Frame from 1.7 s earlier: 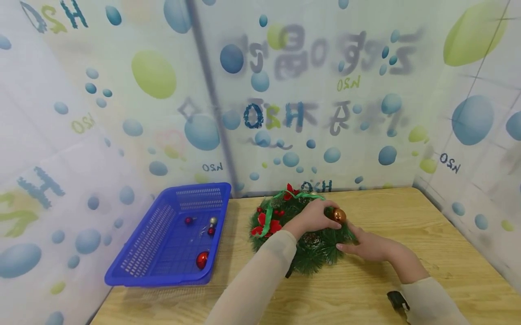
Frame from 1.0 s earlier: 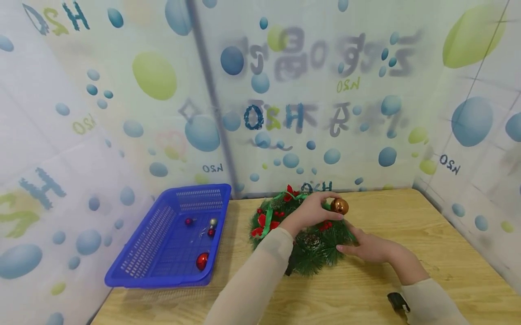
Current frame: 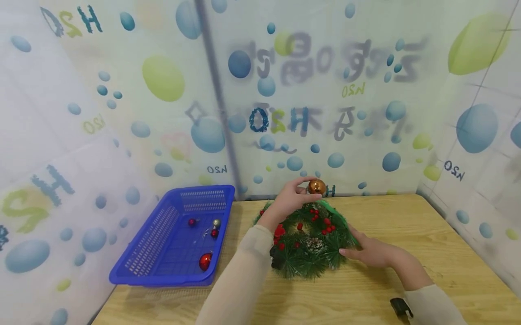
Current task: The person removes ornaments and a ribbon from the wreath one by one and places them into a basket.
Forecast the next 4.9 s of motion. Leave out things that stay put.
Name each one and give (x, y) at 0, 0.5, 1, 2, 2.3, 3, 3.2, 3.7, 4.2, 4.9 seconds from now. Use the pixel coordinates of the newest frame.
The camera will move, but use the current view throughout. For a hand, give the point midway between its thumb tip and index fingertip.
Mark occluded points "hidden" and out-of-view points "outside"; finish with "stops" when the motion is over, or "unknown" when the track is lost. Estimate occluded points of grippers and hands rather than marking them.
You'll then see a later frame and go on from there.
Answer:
large copper-gold ball ornament: (317, 188) (306, 184) (289, 184) (200, 196) (181, 202) (184, 208) (187, 219) (188, 224) (188, 225) (212, 237)
left hand: (316, 186) (304, 182) (285, 184) (199, 192) (180, 192) (181, 211) (183, 222) (183, 229) stops

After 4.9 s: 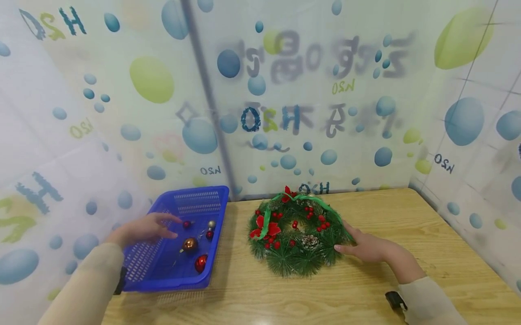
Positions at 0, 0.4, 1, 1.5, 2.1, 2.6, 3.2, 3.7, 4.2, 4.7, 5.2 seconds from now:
small pale gold ball ornament: hidden hidden hidden hidden hidden hidden (311, 198) (310, 198) (310, 190) (307, 181) (293, 170)
left hand: (176, 230) (184, 208) (234, 184) (280, 185) (310, 183) (311, 191) (310, 197) (309, 197) (309, 190) (307, 181) (293, 170)

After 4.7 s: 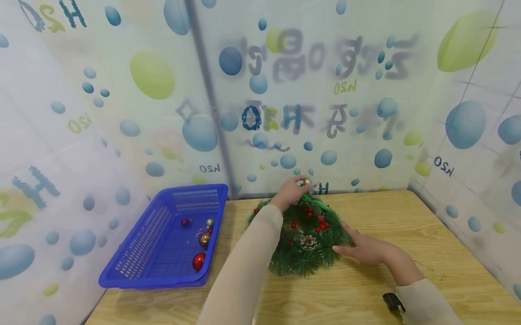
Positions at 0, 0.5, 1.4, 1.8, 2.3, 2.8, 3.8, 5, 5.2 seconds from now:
small pale gold ball ornament: (307, 181) (293, 170) (274, 167) (269, 165) (258, 168) (237, 167) (189, 198) (192, 231) (192, 231)
left hand: (306, 181) (293, 170) (274, 166) (269, 164) (258, 167) (237, 166) (189, 198) (188, 222) (188, 219)

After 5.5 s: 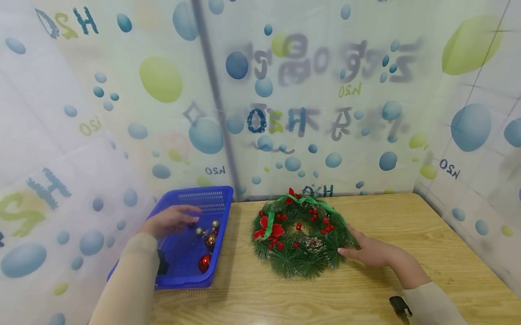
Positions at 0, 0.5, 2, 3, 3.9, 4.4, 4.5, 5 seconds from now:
left hand: (196, 216) (234, 190) (286, 195) (281, 190) (278, 221) (275, 230) (272, 231) (267, 239)

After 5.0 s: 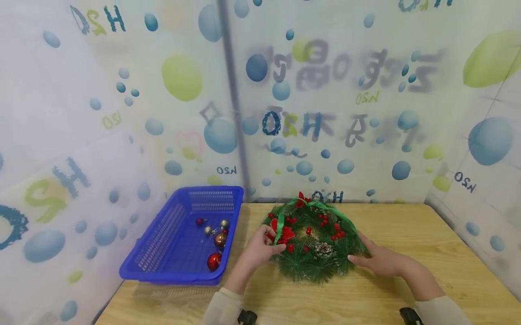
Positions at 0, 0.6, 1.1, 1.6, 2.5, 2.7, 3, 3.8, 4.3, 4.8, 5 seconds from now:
green ribbon: (302, 201) (302, 201) (302, 201) (303, 202) (314, 201) (316, 201) (317, 202) (315, 207) (303, 205) (277, 210) (276, 213)
left hand: (277, 241) (275, 236) (273, 226) (264, 214) (288, 173) (296, 176) (302, 179) (286, 196) (250, 195) (199, 191) (197, 194)

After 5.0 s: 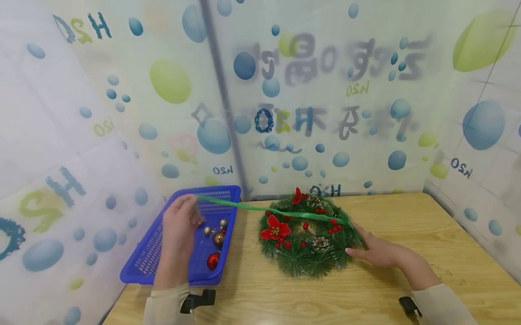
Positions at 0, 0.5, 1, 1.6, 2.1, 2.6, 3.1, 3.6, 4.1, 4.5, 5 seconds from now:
green ribbon: (271, 210) (267, 211) (257, 225) (249, 235) (251, 235) (251, 235) (251, 235) (250, 235) (251, 232) (243, 232) (224, 233)
left hand: (191, 197) (184, 198) (166, 205) (162, 220) (180, 214) (265, 200) (301, 220) (298, 228) (295, 221) (285, 208) (264, 197)

